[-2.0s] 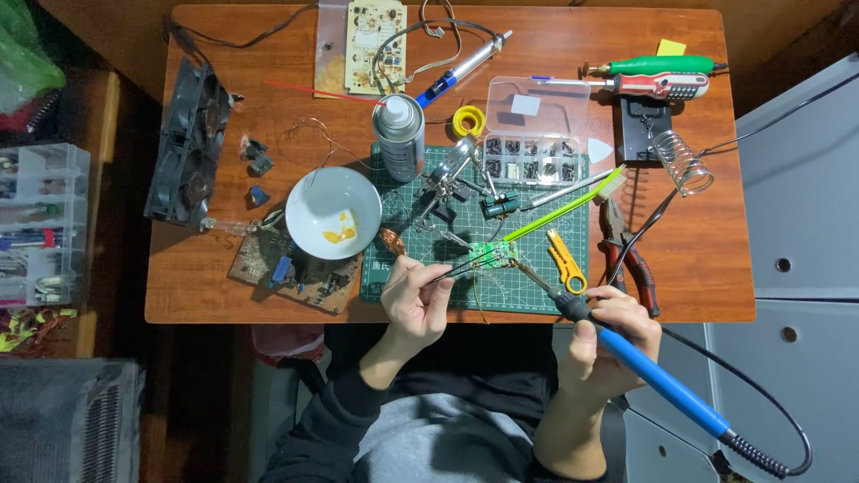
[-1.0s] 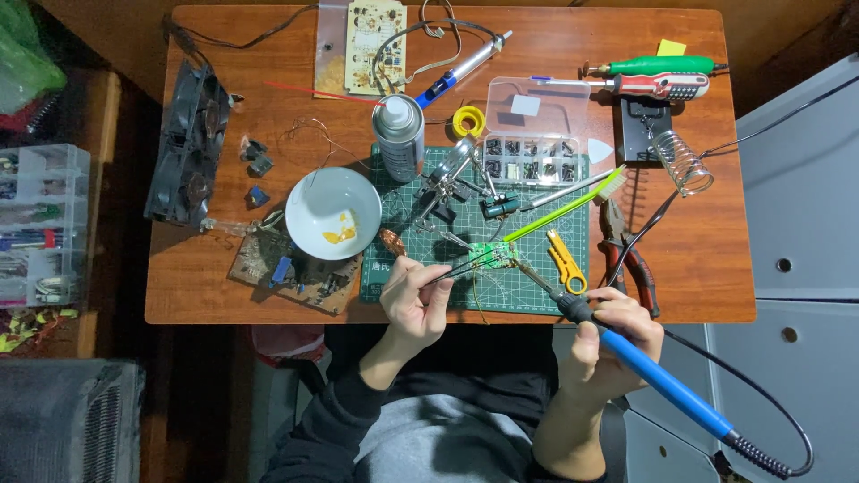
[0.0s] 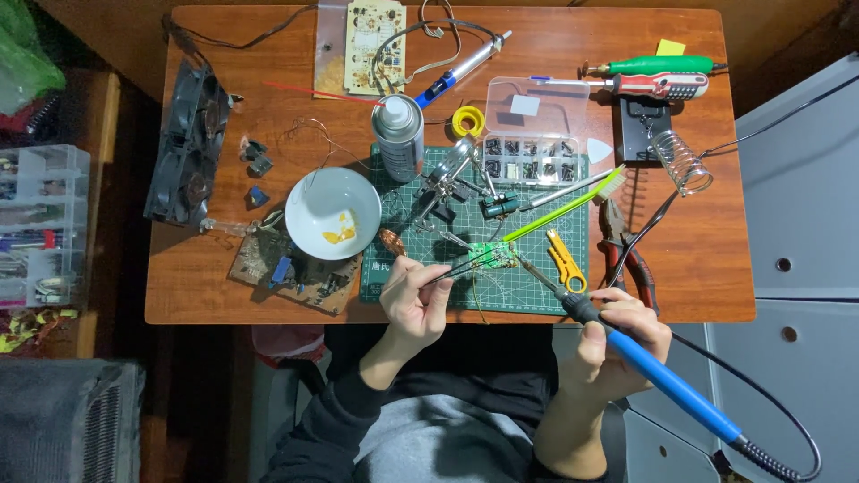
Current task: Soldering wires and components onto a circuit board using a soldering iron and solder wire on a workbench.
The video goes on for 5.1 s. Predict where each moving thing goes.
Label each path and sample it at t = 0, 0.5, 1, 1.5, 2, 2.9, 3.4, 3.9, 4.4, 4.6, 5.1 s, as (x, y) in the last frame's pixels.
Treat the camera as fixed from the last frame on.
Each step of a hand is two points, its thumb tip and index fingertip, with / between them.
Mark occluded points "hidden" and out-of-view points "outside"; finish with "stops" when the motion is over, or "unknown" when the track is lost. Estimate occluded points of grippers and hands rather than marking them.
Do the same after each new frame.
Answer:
blue soldering iron: (636, 354) (628, 351) (626, 351) (626, 353) (629, 358) (649, 368) (671, 347) (668, 332) (664, 319) (664, 318) (643, 334)
black tweezers: (454, 272) (454, 272) (453, 272) (454, 272) (453, 272) (452, 272) (452, 273) (436, 295) (434, 313) (435, 313) (405, 305)
left hand: (447, 279)/(448, 268) (447, 280)/(448, 269) (448, 279)/(449, 268) (448, 279)/(449, 268) (447, 279)/(448, 267) (447, 279)/(448, 269) (447, 279)/(448, 269) (429, 303)/(431, 291) (427, 321)/(428, 308) (429, 322)/(431, 307) (398, 315)/(402, 302)
right hand: (594, 323)/(613, 317) (586, 321)/(606, 315) (581, 320)/(603, 314) (583, 322)/(604, 316) (586, 328)/(608, 320) (613, 344)/(634, 333) (644, 323)/(646, 322) (659, 326)/(635, 329) (662, 318)/(632, 322) (664, 319)/(632, 320) (620, 326)/(611, 317)

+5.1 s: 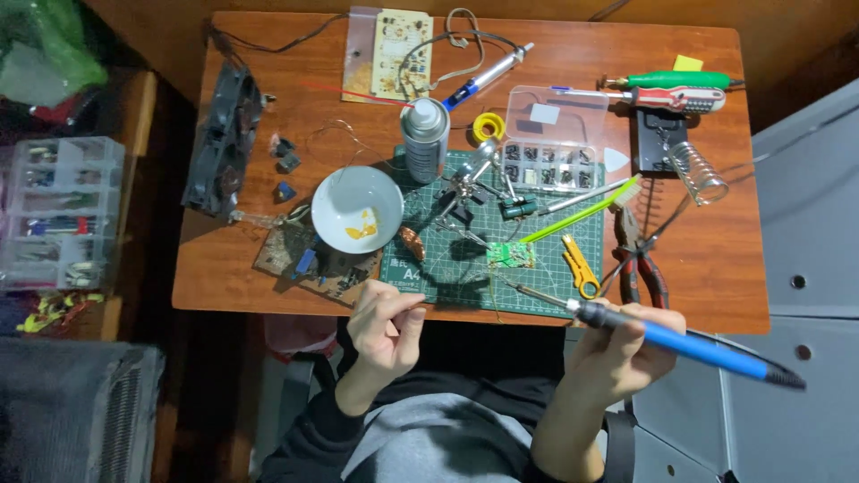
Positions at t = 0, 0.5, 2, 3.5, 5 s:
blue soldering iron: (658, 334) (571, 348) (569, 353) (525, 344) (535, 345)
black tweezers: (425, 299) (343, 245) (338, 225) (334, 223) (338, 232)
left hand: (418, 308)/(422, 296) (332, 252)/(331, 250) (337, 222)/(339, 223) (328, 218)/(332, 221) (331, 229)/(335, 234)
right hand: (636, 324)/(626, 318) (539, 337)/(553, 319) (541, 342)/(556, 325) (482, 331)/(500, 315) (493, 331)/(511, 313)

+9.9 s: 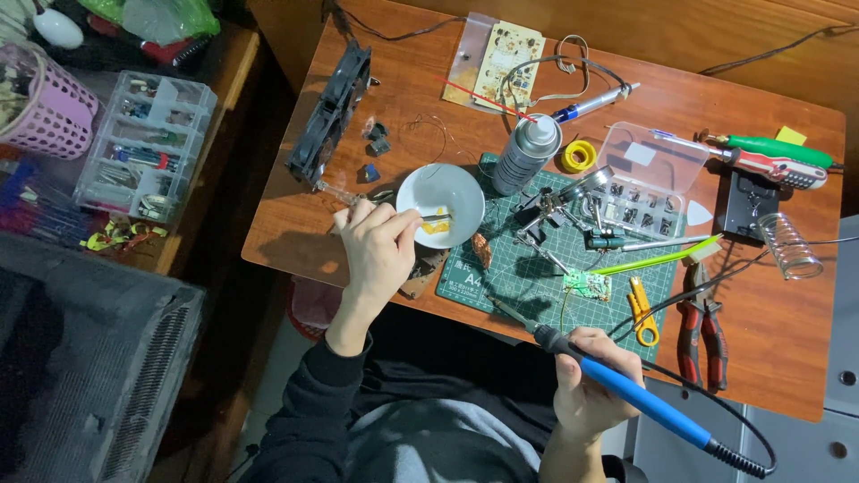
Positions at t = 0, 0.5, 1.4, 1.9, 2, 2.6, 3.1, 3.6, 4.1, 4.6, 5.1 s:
blue soldering iron: (607, 377) (606, 377) (608, 378) (607, 378) (607, 377) (607, 379) (606, 379) (605, 379) (601, 376) (599, 372) (560, 368)
black tweezers: (420, 219) (418, 212) (420, 211) (417, 213) (417, 212) (420, 213) (422, 217) (441, 237) (433, 232) (444, 241) (413, 230)
left hand: (416, 214)/(419, 222) (413, 209)/(416, 214) (417, 209)/(419, 211) (411, 209)/(415, 212) (412, 210)/(414, 212) (415, 208)/(419, 213) (416, 212)/(422, 218) (436, 239)/(438, 239) (428, 234)/(427, 228) (441, 247)/(438, 243) (409, 233)/(408, 227)
right hand: (566, 357)/(585, 346) (566, 356)/(583, 343) (568, 358)/(586, 347) (566, 357)/(586, 347) (566, 360)/(586, 347) (565, 359)/(586, 347) (564, 359)/(585, 345) (563, 358)/(583, 344) (562, 355)/(581, 344) (560, 354)/(579, 342) (509, 340)/(532, 329)

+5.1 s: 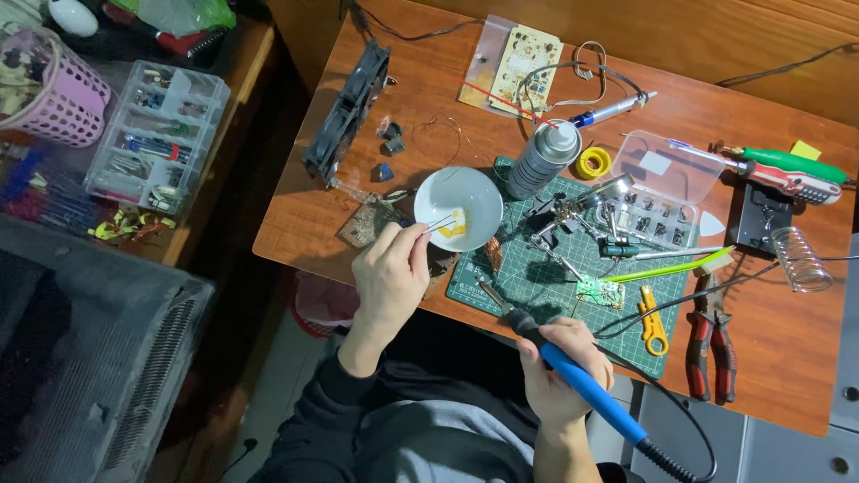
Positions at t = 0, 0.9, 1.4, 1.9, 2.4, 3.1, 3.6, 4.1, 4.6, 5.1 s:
blue soldering iron: (573, 374) (589, 389) (590, 386) (590, 387) (592, 387) (651, 414) (703, 425) (711, 437) (714, 441) (717, 441)
black tweezers: (428, 231) (439, 220) (441, 219) (439, 218) (441, 218) (484, 262) (533, 279) (550, 284) (559, 286) (561, 291)
left hand: (424, 233)/(422, 227) (440, 219)/(442, 217) (441, 218)/(444, 217) (436, 217)/(441, 215) (438, 217)/(442, 217) (484, 263)/(491, 257) (535, 285)/(539, 280) (547, 291)/(553, 286) (556, 294)/(562, 288) (559, 298)/(564, 292)
right hand: (522, 344)/(545, 334) (545, 360)/(570, 350) (546, 359)/(569, 348) (546, 359)/(569, 348) (548, 360)/(572, 347) (619, 384)/(642, 379) (679, 396)/(701, 394) (683, 404)/(707, 404) (687, 408)/(707, 405) (689, 407)/(714, 408)

